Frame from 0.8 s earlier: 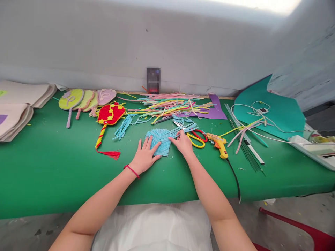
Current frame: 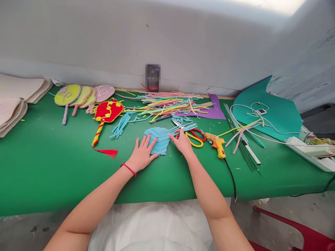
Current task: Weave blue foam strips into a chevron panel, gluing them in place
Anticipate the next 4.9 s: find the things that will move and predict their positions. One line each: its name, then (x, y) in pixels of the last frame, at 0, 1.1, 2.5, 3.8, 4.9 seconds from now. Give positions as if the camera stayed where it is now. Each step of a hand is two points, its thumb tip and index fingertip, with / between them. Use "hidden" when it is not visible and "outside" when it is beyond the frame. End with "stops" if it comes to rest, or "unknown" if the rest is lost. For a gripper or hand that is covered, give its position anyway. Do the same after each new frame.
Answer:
yellow hot glue gun: (216, 142) (216, 142) (216, 142) (216, 142) (224, 133)
left hand: (159, 155)/(157, 139) (158, 152)/(158, 140) (150, 136)/(145, 124) (152, 142)/(156, 143) (148, 152)/(150, 149)
right hand: (169, 136)/(175, 135) (171, 136)/(174, 135) (172, 132)/(184, 120) (193, 128)/(193, 123) (223, 137)/(225, 139)

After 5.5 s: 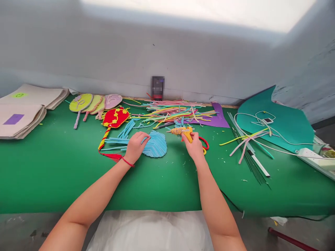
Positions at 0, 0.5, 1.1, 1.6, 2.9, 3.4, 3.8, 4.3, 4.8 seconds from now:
yellow hot glue gun: (184, 132) (185, 133) (182, 134) (181, 136) (176, 140) (176, 139) (176, 140) (178, 141) (178, 143)
left hand: (151, 138)/(151, 140) (158, 148)/(158, 145) (158, 152)/(161, 152) (159, 152)/(160, 153) (157, 152)/(156, 155) stops
right hand: (184, 134)/(189, 135) (183, 136)/(189, 136) (177, 142)/(188, 137) (177, 145)/(186, 138) (178, 149)/(179, 142) (178, 148)/(178, 142) (179, 149)/(179, 143) (181, 151)/(181, 145) (183, 153)/(183, 147)

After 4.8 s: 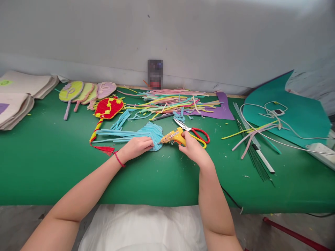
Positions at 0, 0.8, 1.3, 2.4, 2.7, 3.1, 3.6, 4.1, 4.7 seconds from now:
yellow hot glue gun: (175, 137) (179, 139) hidden (199, 131) stops
left hand: (152, 147)/(151, 148) (152, 147)/(152, 148) (148, 138)/(150, 134) (150, 144)/(152, 138) (150, 144)/(153, 138) (150, 144)/(153, 139) (150, 144)/(153, 139) (150, 144)/(153, 137) (156, 154)/(158, 139)

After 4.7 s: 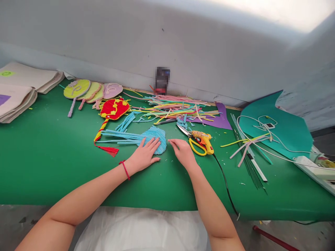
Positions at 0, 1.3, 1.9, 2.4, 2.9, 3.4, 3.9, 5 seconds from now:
blue chevron panel: (154, 139) (154, 140) (155, 140) (153, 140) (153, 141) (152, 147) (173, 125) (158, 148)
yellow hot glue gun: (204, 138) (203, 137) (204, 136) (219, 137) stops
left hand: (161, 157)/(163, 142) (149, 139)/(153, 134) (150, 140)/(155, 136) (141, 133)/(145, 130) (143, 135)/(145, 134) (146, 135)/(149, 130) (152, 138)/(144, 119) (140, 128)/(141, 125)
right hand: (171, 143)/(167, 142) (208, 135)/(213, 131) (204, 140)/(212, 129) (218, 140)/(226, 134) (164, 139)/(166, 130) (160, 144)/(165, 147) (175, 133)/(175, 132) (174, 131)/(171, 131)

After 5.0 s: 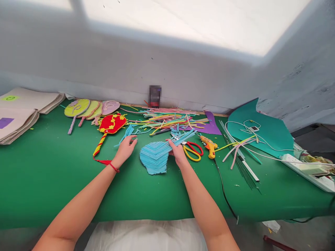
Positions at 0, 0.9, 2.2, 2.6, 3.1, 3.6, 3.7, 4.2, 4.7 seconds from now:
long light blue strip: hidden hidden hidden hidden hidden hidden hidden (125, 74) (154, 140)
left hand: (137, 139)/(138, 137) (157, 164)/(161, 151) (140, 141)/(144, 141) (148, 124)/(150, 123) (140, 111)/(138, 112) (140, 109)/(140, 110) (138, 106)/(138, 107) (96, 73)/(99, 73) (142, 137)/(142, 139)
right hand: (168, 140)/(166, 140) (186, 135)/(186, 144) (185, 135)/(184, 139) (183, 136)/(182, 137) (183, 135)/(182, 137) (183, 135)/(182, 138) (182, 135)/(182, 138) (181, 136)/(181, 138) (165, 148)/(162, 141)

